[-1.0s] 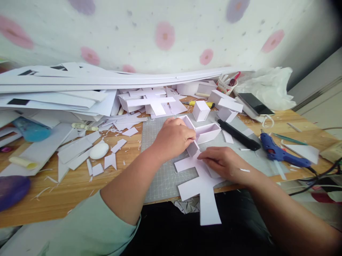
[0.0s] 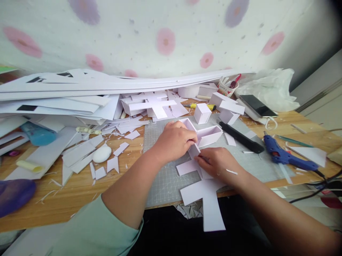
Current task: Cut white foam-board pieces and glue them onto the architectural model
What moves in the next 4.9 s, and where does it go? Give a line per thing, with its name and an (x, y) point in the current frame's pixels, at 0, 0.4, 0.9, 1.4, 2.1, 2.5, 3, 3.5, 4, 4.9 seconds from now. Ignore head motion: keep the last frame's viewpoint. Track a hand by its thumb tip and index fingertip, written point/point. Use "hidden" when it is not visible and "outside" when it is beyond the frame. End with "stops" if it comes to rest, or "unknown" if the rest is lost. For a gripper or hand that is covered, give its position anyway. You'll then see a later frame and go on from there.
small white foam-board rectangle: (194, 152) (194, 152) (194, 152) (193, 152) (193, 153) (193, 153) (203, 144) stops
left hand: (191, 141)/(196, 145) (191, 141)/(196, 145) (191, 141)/(196, 145) (191, 141)/(197, 146) (190, 141)/(197, 147) (191, 144)/(196, 148) (200, 155)/(195, 148) (199, 154)/(198, 144) (199, 154)/(201, 142) (198, 152)/(203, 141)
right hand: (198, 157)/(204, 167) (198, 157)/(204, 166) (199, 158)/(205, 167) (198, 158)/(204, 167) (197, 158)/(204, 166) (197, 157)/(201, 166) (211, 149)/(205, 145) (209, 146)/(208, 142) (207, 150)/(200, 142) (208, 152)/(209, 149)

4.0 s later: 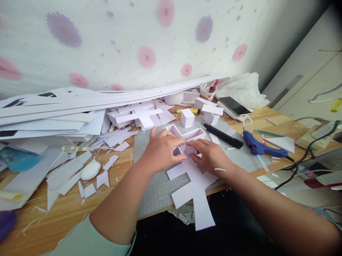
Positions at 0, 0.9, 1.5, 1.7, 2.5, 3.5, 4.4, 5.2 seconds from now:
small white foam-board rectangle: (186, 149) (187, 149) (186, 150) (186, 150) (190, 150) (189, 149) (192, 149) (175, 133)
black utility knife: (223, 136) (223, 136) (223, 136) (223, 136) (223, 136) (223, 136) (223, 136) (217, 133)
left hand: (185, 157)/(187, 146) (184, 156)/(188, 144) (184, 155)/(188, 146) (184, 155)/(188, 147) (183, 152)/(189, 145) (181, 153)/(189, 145) (188, 157)/(191, 146) (173, 125)/(169, 129)
right hand: (192, 152)/(186, 146) (194, 154)/(194, 151) (193, 153)/(192, 151) (192, 155)/(190, 149) (194, 156)/(196, 158) (194, 156)/(195, 158) (194, 152)/(196, 155) (215, 135)/(214, 129)

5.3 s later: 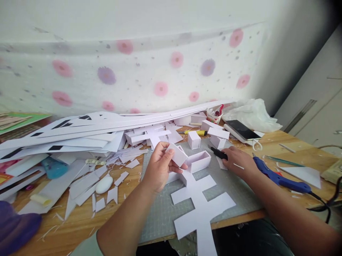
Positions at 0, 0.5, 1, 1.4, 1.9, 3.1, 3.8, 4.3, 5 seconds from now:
small white foam-board rectangle: (177, 155) (170, 146) (175, 148) (177, 148) (178, 150) (180, 152) (180, 152) stops
black utility knife: (224, 156) (198, 142) (194, 159) (194, 160) (194, 161) (195, 161) (195, 160) (195, 158) (196, 156)
left hand: (175, 148)/(173, 150) (177, 150)/(168, 141) (179, 152)/(171, 142) (180, 152)/(173, 141) (181, 154)/(175, 142) (182, 157)/(179, 144) (182, 158)/(179, 144) (183, 159)/(180, 144) (184, 160)/(181, 146)
right hand: (225, 158)/(222, 155) (193, 151)/(188, 140) (188, 168)/(192, 161) (187, 168)/(193, 162) (188, 170)/(193, 163) (189, 169)/(194, 162) (190, 167)/(195, 160) (190, 166)/(195, 158) (190, 163)/(196, 156)

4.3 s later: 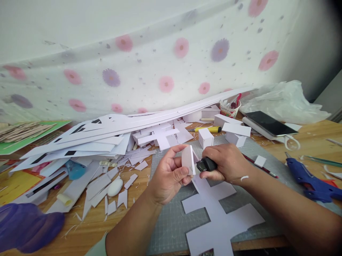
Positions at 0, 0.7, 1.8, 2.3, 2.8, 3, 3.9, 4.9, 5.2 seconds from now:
small white foam-board rectangle: (188, 160) (190, 162) (188, 160) (191, 165) (194, 168) (194, 168) (196, 163) (205, 166) (205, 174)
black utility knife: (207, 164) (208, 161) (207, 168) (209, 164) (210, 161) (211, 159) (240, 161) (273, 182) (273, 182)
left hand: (191, 168)/(188, 149) (192, 171)/(189, 150) (191, 169)/(188, 149) (194, 174)/(190, 152) (195, 178)/(192, 155) (196, 176)/(193, 155) (197, 169)/(191, 152) (193, 168)/(203, 165) (191, 170)/(203, 170)
right hand: (200, 176)/(207, 163) (201, 172)/(209, 160) (201, 181)/(205, 168) (202, 175)/(208, 164) (203, 171)/(209, 161) (203, 170)/(209, 160) (229, 164)/(225, 159) (217, 174)/(222, 181) (213, 179)/(220, 187)

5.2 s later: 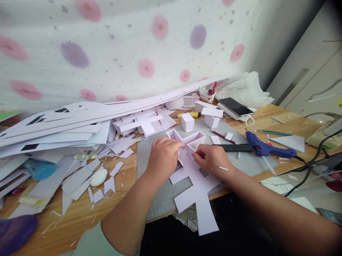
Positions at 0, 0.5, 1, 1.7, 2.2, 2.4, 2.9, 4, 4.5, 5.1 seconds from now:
small white foam-board rectangle: (188, 150) (189, 155) (190, 155) (190, 153) (189, 150) (186, 154) (181, 142) (177, 171) stops
left hand: (176, 148)/(185, 147) (182, 155)/(195, 150) (182, 154)/(194, 149) (183, 153)/(194, 148) (190, 159)/(191, 134) (186, 155)/(181, 144) (180, 149)/(175, 148) (157, 154)/(158, 152) (176, 181)/(174, 173) (179, 179)/(177, 165)
right hand: (194, 153)/(199, 159) (193, 155)/(199, 161) (196, 157)/(195, 161) (196, 155)/(195, 155) (191, 141)/(186, 145) (182, 144)/(178, 152) (188, 138)/(188, 138) (233, 171)/(228, 170) (229, 166)/(224, 167) (229, 151)/(223, 144)

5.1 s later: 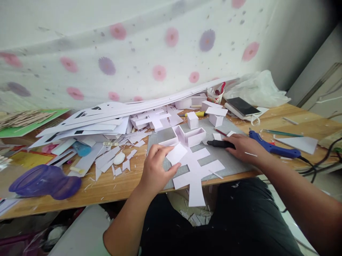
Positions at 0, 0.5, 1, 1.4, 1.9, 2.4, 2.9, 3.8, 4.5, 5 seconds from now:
small white foam-board rectangle: (176, 154) (182, 123) (181, 132) (170, 129) (172, 129) (174, 130) (176, 132) (176, 133) (179, 136) (178, 135)
black utility knife: (224, 144) (199, 113) (190, 116) (188, 129) (190, 135) (191, 136) (191, 132) (191, 134) (192, 127) (192, 130)
left hand: (176, 161)/(174, 150) (183, 131)/(178, 120) (186, 141)/(178, 124) (179, 134)/(168, 126) (181, 137)/(170, 126) (184, 138)/(172, 126) (186, 140)/(173, 127) (185, 141)/(173, 128) (188, 146)/(175, 130) (187, 144)/(175, 129)
right hand: (228, 147)/(223, 141) (188, 115)/(190, 116) (181, 120)/(181, 119) (185, 133)/(187, 133) (189, 135)/(189, 137) (190, 134)/(189, 136) (191, 132)/(191, 134) stops

